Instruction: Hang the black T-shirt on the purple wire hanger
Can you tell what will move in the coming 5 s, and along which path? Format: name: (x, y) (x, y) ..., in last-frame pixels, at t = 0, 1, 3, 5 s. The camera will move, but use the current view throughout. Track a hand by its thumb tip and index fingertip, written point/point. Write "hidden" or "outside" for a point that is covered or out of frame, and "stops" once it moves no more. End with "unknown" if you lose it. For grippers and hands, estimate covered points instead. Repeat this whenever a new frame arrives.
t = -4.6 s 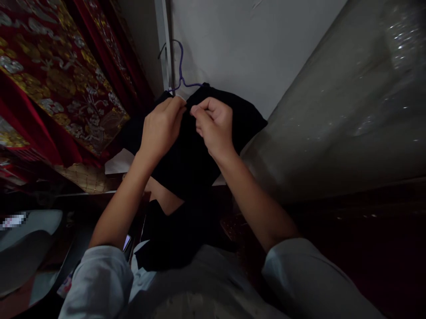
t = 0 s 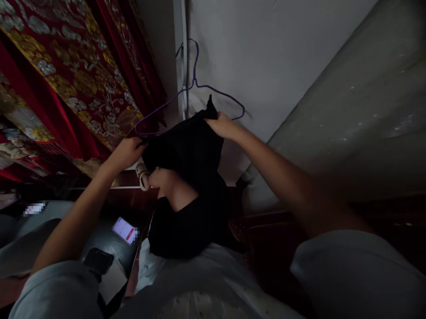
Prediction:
black T-shirt: (192, 159) (190, 169) (177, 192) (206, 147)
purple wire hanger: (193, 96) (197, 98) (141, 111) (186, 91)
left hand: (146, 145)/(145, 152) (159, 88)/(154, 97) (163, 117)/(168, 117) (184, 163)/(180, 163)

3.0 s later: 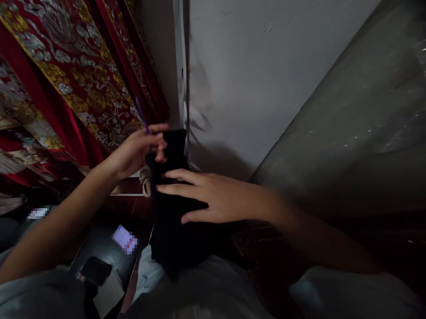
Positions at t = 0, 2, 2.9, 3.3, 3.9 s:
black T-shirt: (174, 199) (206, 158) (192, 156) (194, 158) (193, 161)
purple wire hanger: (144, 124) (184, 112) stops
left hand: (164, 131)/(168, 130) (185, 171)/(181, 172) (183, 180)/(181, 177) (183, 182)/(180, 178) (188, 184)/(186, 183)
right hand: (187, 214)/(162, 185) (259, 113)/(261, 116) (187, 176)/(190, 178) (186, 180)/(187, 184) (190, 121)/(191, 131)

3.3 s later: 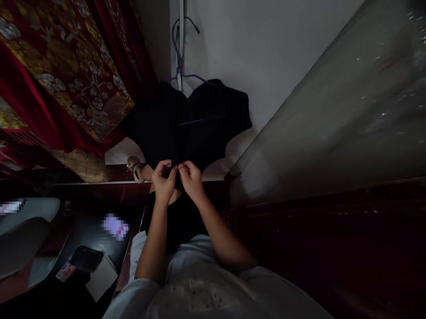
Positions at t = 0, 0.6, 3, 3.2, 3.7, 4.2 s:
black T-shirt: (186, 142) (186, 145) (201, 181) (189, 166) (200, 154) (200, 159)
purple wire hanger: (180, 80) (180, 80) (180, 80) (180, 80) (203, 78) (202, 75)
left hand: (174, 168)/(171, 164) (180, 170)/(178, 169) (186, 180)/(176, 175) (159, 180)/(158, 175) (152, 142)/(143, 150) (157, 155)/(147, 161)
right hand: (178, 166)/(178, 170) (183, 98)/(185, 110) (195, 137)/(192, 139) (192, 104)/(187, 97) (214, 114)/(221, 118) (214, 117)/(221, 120)

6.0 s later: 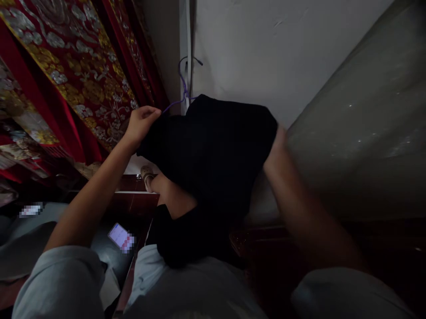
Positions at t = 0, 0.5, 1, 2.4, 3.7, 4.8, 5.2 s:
black T-shirt: (210, 155) (190, 184) (161, 201) (182, 146) (191, 162) (187, 162) (195, 167)
purple wire hanger: (186, 99) (142, 110) (167, 114) (187, 87) (197, 104) stops
left hand: (160, 110)/(160, 115) (157, 113)/(160, 113) (166, 127)/(171, 118) (155, 178)/(144, 188) (193, 189)/(195, 189) (191, 194)/(193, 197) (190, 173)/(191, 167)

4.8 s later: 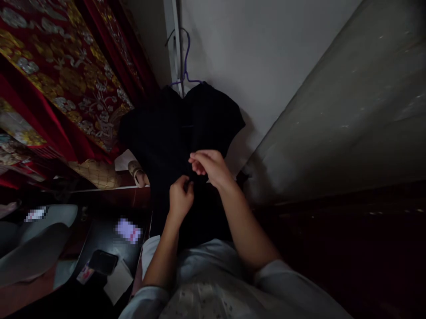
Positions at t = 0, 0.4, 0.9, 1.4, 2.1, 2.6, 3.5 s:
black T-shirt: (183, 151) (192, 154) (193, 162) (185, 168) (189, 200) (195, 190) (202, 170)
purple wire hanger: (186, 84) (186, 84) (186, 84) (186, 84) (186, 84) (186, 84) (206, 79)
left hand: (191, 183)/(193, 186) (188, 162)/(188, 156) (173, 98)/(173, 100) unknown
right hand: (188, 153)/(190, 160) (184, 103)/(185, 114) (186, 123)/(189, 131) (192, 145)/(194, 154) (183, 176)/(185, 161) (188, 152)/(192, 147) (219, 111)/(227, 111)

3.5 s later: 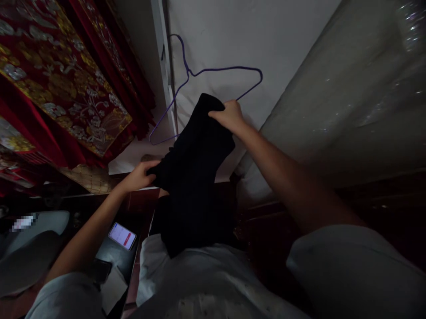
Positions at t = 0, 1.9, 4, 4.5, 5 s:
black T-shirt: (194, 173) (200, 141) (185, 136) (194, 153) (183, 152)
purple wire hanger: (196, 85) (176, 86) hidden (172, 88) (169, 93)
left hand: (157, 179)/(167, 173) (142, 106)/(151, 99) (153, 139)/(160, 120) (176, 171)/(171, 178) (175, 181)/(161, 167)

